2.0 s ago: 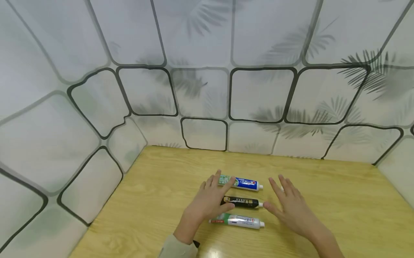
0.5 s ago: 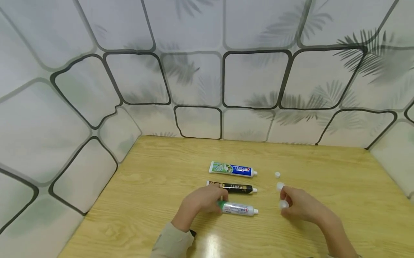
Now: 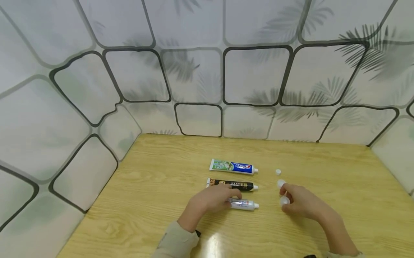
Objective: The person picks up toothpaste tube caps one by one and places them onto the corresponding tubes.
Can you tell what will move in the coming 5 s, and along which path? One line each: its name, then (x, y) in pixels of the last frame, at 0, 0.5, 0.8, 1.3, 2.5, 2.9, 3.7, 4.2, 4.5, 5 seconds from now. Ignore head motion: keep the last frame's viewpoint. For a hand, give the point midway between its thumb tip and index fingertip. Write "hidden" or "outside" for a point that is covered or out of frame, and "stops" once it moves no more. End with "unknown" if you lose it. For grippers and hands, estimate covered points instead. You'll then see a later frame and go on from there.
white and green toothpaste tube: (234, 204) (236, 204) (235, 205) (236, 200) (237, 189) (237, 191) (239, 191) (234, 189) (236, 193) (236, 194)
white tapered toothpaste cap: (285, 201) (285, 200) (285, 201) (284, 200) (277, 187) (279, 185) (279, 185) (277, 183) (272, 187) (269, 188)
left hand: (236, 203) (233, 207) (232, 207) (236, 206) (241, 189) (240, 191) (241, 190) (236, 187) (237, 191) (239, 193)
right hand: (280, 202) (281, 202) (281, 203) (279, 202) (273, 187) (274, 187) (277, 188) (273, 186) (269, 189) (266, 190)

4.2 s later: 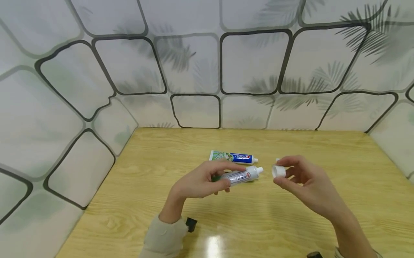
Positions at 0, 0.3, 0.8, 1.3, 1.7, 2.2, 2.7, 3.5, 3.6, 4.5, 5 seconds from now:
white tapered toothpaste cap: (279, 171) (274, 175) (271, 176) (266, 176) (263, 177) (265, 172) (262, 174) stops
right hand: (275, 174) (271, 177) (268, 178) (263, 178) (259, 178) (261, 173) (258, 175) (260, 176) stops

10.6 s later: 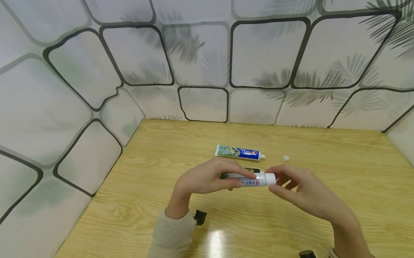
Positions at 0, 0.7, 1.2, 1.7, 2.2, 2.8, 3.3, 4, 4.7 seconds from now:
white and green toothpaste tube: (241, 181) (241, 181) (241, 180) (240, 181) (241, 179) (243, 175) (250, 160) (254, 151) (263, 159)
white tapered toothpaste cap: (270, 178) (269, 177) (270, 178) (270, 178) (270, 176) (275, 171) (293, 160) (297, 157) (306, 168)
left hand: (249, 182) (248, 180) (248, 181) (248, 180) (249, 180) (242, 175) (232, 155) (232, 140) (242, 148)
right hand: (267, 181) (267, 176) (267, 180) (266, 180) (266, 180) (273, 174) (290, 161) (292, 157) (308, 169)

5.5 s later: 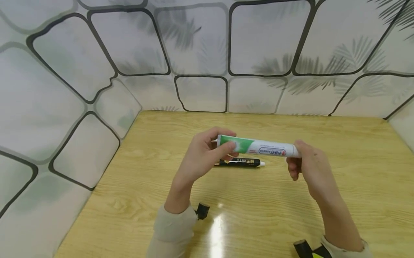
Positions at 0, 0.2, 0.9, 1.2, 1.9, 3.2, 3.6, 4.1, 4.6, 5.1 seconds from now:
white and green toothpaste tube: (257, 147) (257, 147) (253, 156) (252, 161) (253, 174) (251, 186) stops
white tapered toothpaste cap: (297, 150) (295, 149) (286, 159) (284, 164) (281, 179) (277, 188) stops
black and gold toothpaste tube: (238, 163) (238, 163) (238, 163) (238, 163) (238, 163) (238, 163) (238, 163) (238, 163) (238, 163) (246, 167)
left hand: (236, 141) (235, 141) (235, 149) (234, 155) (235, 172) (231, 187) (231, 186) (232, 179) (241, 157) (242, 163)
right hand: (290, 150) (288, 146) (281, 161) (279, 165) (275, 181) (274, 191) (278, 180) (290, 166) (290, 159) (288, 159)

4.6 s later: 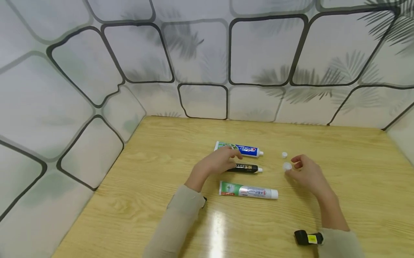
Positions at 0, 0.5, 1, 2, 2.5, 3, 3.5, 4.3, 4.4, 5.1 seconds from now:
black and gold toothpaste tube: (239, 168) (241, 170) (246, 173) (244, 159) (250, 156) (244, 146) (243, 159) (245, 162) (245, 162) (242, 165)
white wide round toothpaste cap: (287, 166) (287, 167) (288, 166) (291, 159) (291, 151) (293, 148) (292, 151) (286, 163) (286, 162) (281, 166)
left hand: (239, 163) (240, 169) (239, 172) (243, 162) (255, 157) (251, 144) (250, 162) (251, 170) stops
right hand: (287, 166) (285, 166) (285, 166) (286, 158) (287, 151) (288, 150) (287, 153) (280, 165) (280, 165) (273, 170)

